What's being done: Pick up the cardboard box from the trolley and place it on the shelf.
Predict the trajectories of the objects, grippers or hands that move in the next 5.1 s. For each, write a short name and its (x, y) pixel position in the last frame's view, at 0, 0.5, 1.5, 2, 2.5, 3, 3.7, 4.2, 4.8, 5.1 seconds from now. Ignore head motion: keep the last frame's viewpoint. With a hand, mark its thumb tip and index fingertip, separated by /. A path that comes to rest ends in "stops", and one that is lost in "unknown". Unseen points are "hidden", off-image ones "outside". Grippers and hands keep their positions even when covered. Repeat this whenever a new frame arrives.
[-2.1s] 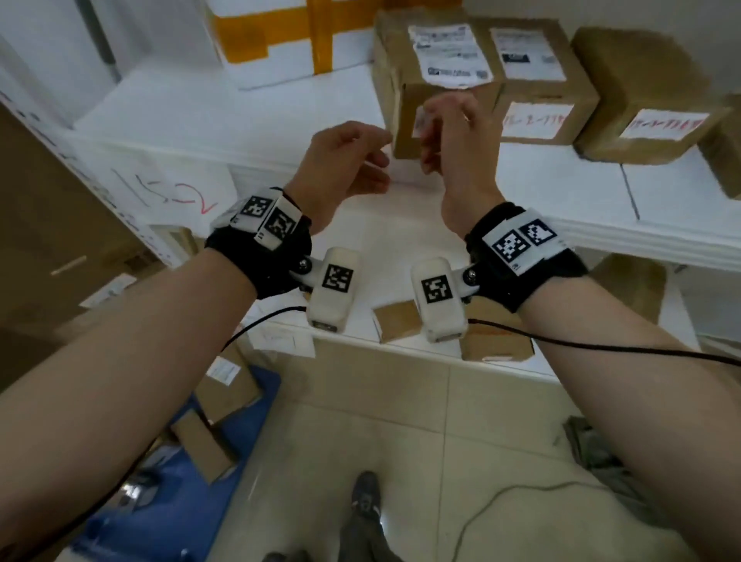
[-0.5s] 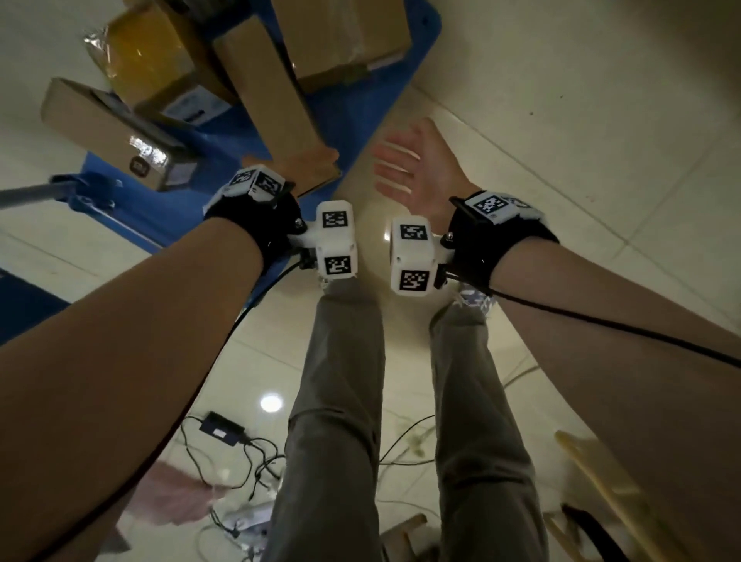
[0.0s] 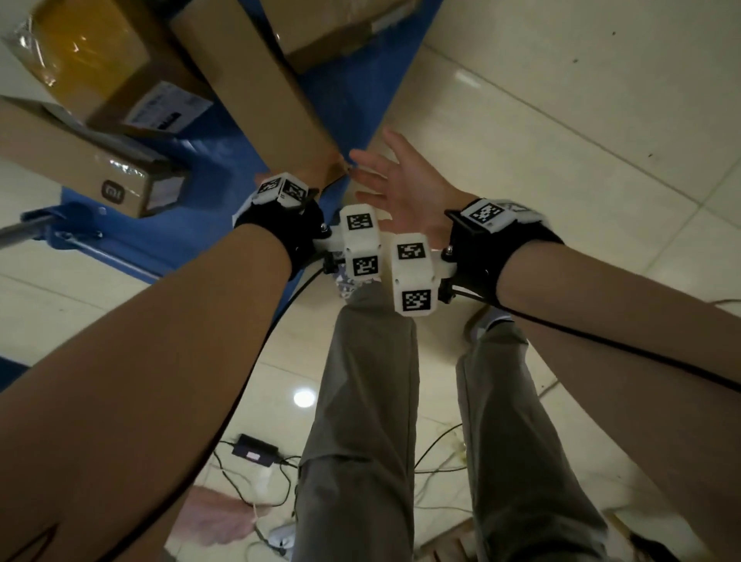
long narrow cardboard box: (277, 111) (286, 129) (599, 268) outside outside outside hidden hidden hidden hidden
right hand: (381, 131)/(353, 161) (352, 153)/(345, 174) (574, 227)/(517, 246) (701, 218)/(640, 207) (699, 319)/(662, 270) outside unknown

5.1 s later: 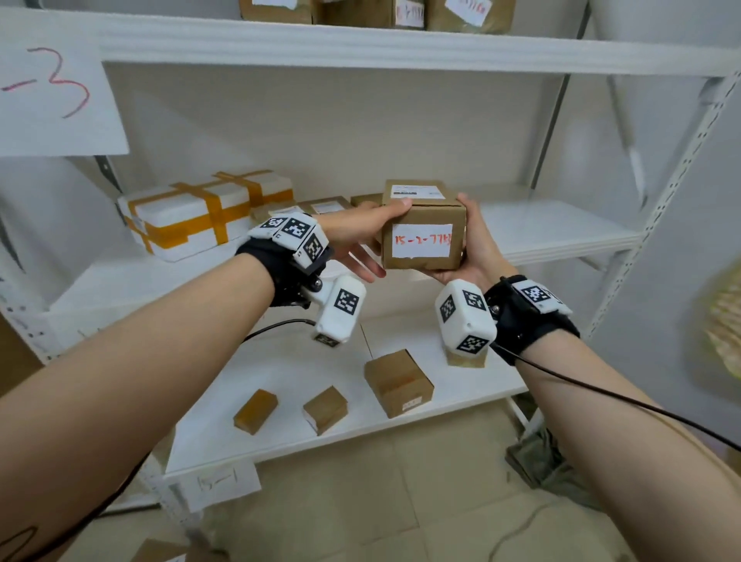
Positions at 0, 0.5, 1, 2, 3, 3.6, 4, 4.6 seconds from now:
long narrow cardboard box: (423, 225) (511, 187) (516, 203) (481, 225) hidden hidden hidden hidden
large flat cardboard box with shipping label: (174, 553) (174, 553) (174, 553) (174, 553) (174, 553) (174, 553) (174, 553) outside
left hand: (412, 200)/(401, 228) (489, 178)/(481, 199) (462, 198)/(461, 212) (285, 346)/(287, 353) outside outside outside outside
right hand: (459, 193)/(419, 220) (524, 182)/(512, 197) (526, 200)/(520, 217) (337, 323)/(339, 326) (152, 553)/(150, 556) outside outside outside

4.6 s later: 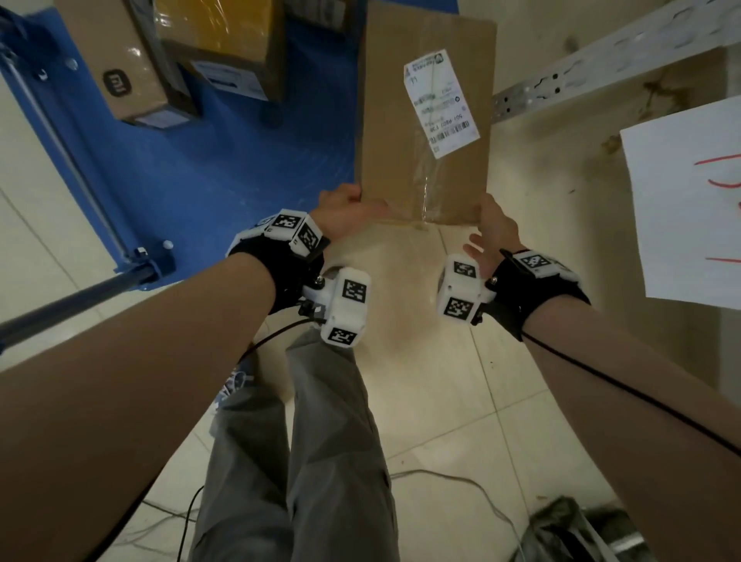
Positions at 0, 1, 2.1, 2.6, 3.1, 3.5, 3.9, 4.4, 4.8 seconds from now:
large flat cardboard box with shipping label: (425, 114) (335, 287) (450, 392) (384, 394) (394, 420) (475, 446) outside hidden hidden
left hand: (397, 203)/(376, 211) (243, 366)/(245, 357) outside/(348, 489) (294, 509)/(301, 435) (304, 530)/(326, 454) outside unknown
right hand: (472, 199)/(465, 215) (376, 378)/(364, 370) (493, 530)/(457, 486) (465, 557)/(445, 535) outside outside unknown

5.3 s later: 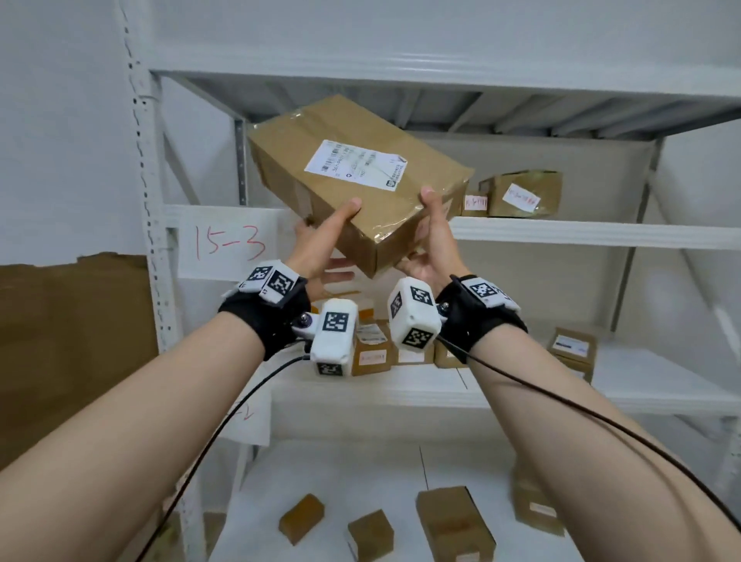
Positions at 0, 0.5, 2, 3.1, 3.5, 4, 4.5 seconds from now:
large flat cardboard box with shipping label: (359, 180) (340, 195) hidden hidden hidden hidden hidden
left hand: (361, 200)/(326, 216) (306, 157)/(312, 185) (287, 264)/(291, 277) outside outside outside outside
right hand: (414, 188)/(409, 210) (365, 178)/(385, 201) (305, 268)/(302, 273) outside outside outside outside

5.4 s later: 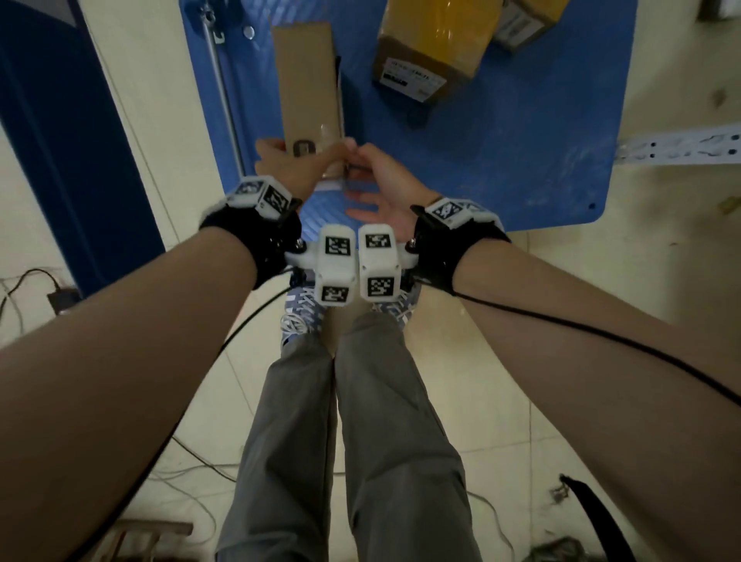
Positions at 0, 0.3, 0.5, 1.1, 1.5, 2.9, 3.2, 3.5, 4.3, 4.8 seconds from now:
slim cardboard box with Mi logo: (309, 102) (343, 186) (387, 227) (445, 320) (461, 293) (601, 403) outside outside outside outside
left hand: (351, 134)/(294, 146) (360, 212)/(306, 215) (363, 232)/(327, 227) (436, 256)/(409, 301) (485, 301)/(406, 230) (551, 406)/(626, 366) outside outside outside outside
right hand: (351, 152)/(338, 162) (384, 226)/(357, 228) (426, 248)/(414, 251) (485, 288)/(459, 301) (480, 319)/(457, 292) (680, 405)/(560, 355) outside/(661, 447) outside outside outside

